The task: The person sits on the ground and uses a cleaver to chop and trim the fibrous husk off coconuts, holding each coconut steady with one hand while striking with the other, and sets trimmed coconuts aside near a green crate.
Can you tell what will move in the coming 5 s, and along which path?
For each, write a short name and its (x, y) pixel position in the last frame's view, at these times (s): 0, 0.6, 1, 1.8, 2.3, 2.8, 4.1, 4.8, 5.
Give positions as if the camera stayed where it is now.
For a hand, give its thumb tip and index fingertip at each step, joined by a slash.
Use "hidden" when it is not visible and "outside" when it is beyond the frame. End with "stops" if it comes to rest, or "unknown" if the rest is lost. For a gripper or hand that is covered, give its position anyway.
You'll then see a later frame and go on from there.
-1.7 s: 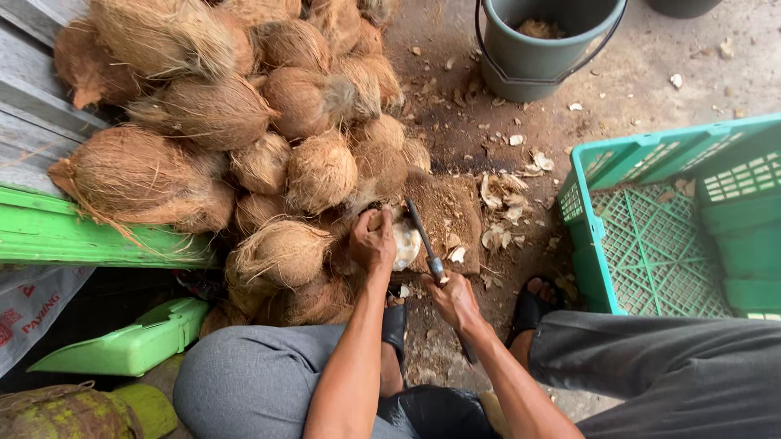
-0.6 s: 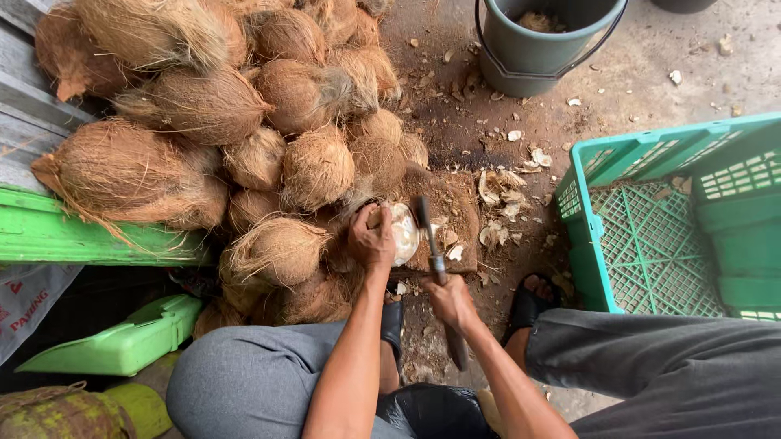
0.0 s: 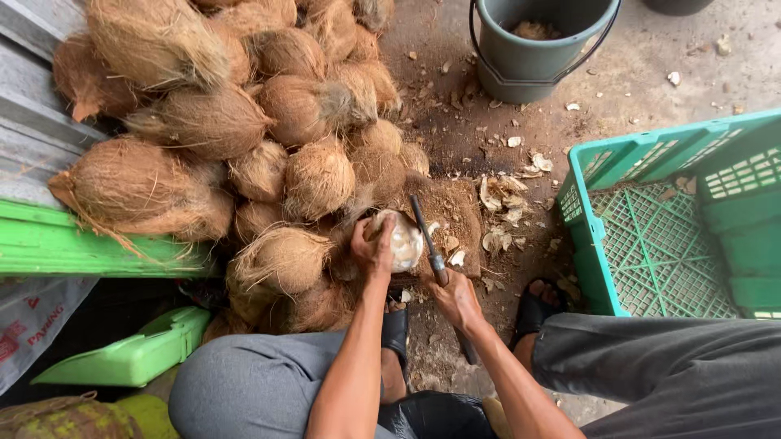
long-handled metal cleaver: (437, 261) (440, 267) (447, 265) (457, 249) (438, 264) (447, 259) (449, 255) (443, 266) (444, 266)
left hand: (388, 214)/(377, 218) (387, 214)/(371, 214) (381, 207)/(369, 208) (385, 216)/(374, 214) (398, 223)/(383, 214) (384, 209)/(355, 217) (398, 221)/(375, 207) (393, 217)/(384, 214) (395, 215)/(375, 207)
right hand: (422, 276)/(431, 290) (434, 284)/(447, 300) (437, 283)/(451, 295) (437, 265)/(449, 285) (427, 284)/(440, 297) (431, 269)/(439, 286) (437, 271)/(445, 291) (432, 279)/(443, 294) (434, 287)/(441, 298)

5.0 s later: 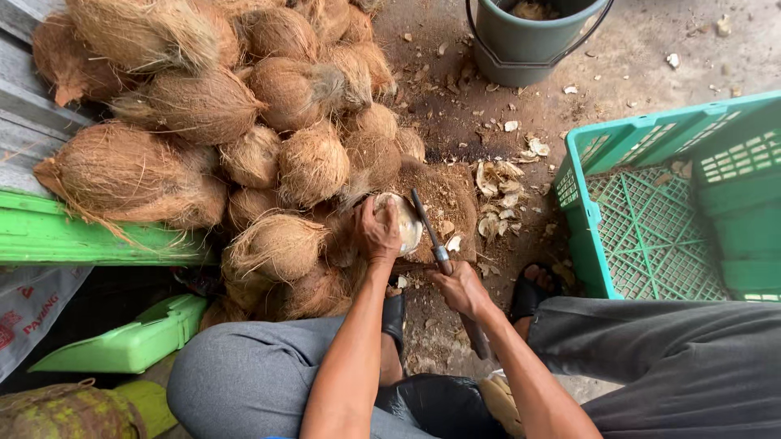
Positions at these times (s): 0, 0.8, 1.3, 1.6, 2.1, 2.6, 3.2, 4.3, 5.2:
long-handled metal cleaver: (441, 252) (452, 242) (444, 241) (437, 247) (441, 253) (433, 260) (451, 249) (442, 242) (457, 231)
left hand: (391, 201)/(371, 194) (396, 202)/(381, 193) (398, 202)/(382, 190) (386, 203)/(361, 199) (385, 207)/(364, 201) (382, 209)/(366, 211) (383, 203)/(371, 197) (392, 204)/(381, 201) (374, 202)/(377, 203)
right hand: (431, 273)/(438, 284) (432, 253)/(443, 271) (425, 261)/(438, 275) (423, 264)/(435, 281) (425, 268)/(440, 284) (422, 281)/(435, 296) (438, 261)/(448, 267) (433, 249)/(443, 269) (438, 249)/(445, 262)

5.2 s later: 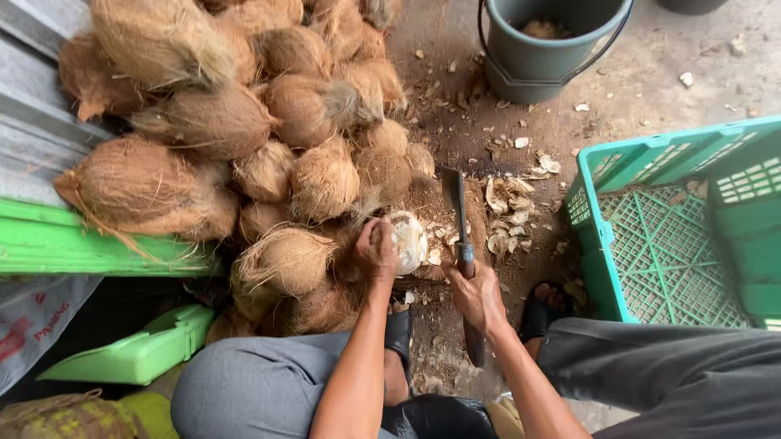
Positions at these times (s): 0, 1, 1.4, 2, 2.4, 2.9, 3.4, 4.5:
long-handled metal cleaver: (465, 251) (446, 273) (454, 266) (458, 260) (449, 268) (460, 264) stops
left hand: (382, 220)/(385, 221) (377, 224)/(379, 225) (418, 236)/(380, 211) (399, 223)/(397, 203) (399, 216)/(384, 215) (400, 215)/(379, 211) (390, 219)/(361, 232) (404, 212)/(383, 213)
right hand: (446, 269)/(453, 283) (435, 283)/(438, 299) (443, 284)/(454, 285) (446, 277)/(453, 287) (444, 280)/(452, 295) (441, 274)/(458, 277) (462, 275)/(458, 285) (458, 286)/(470, 298)

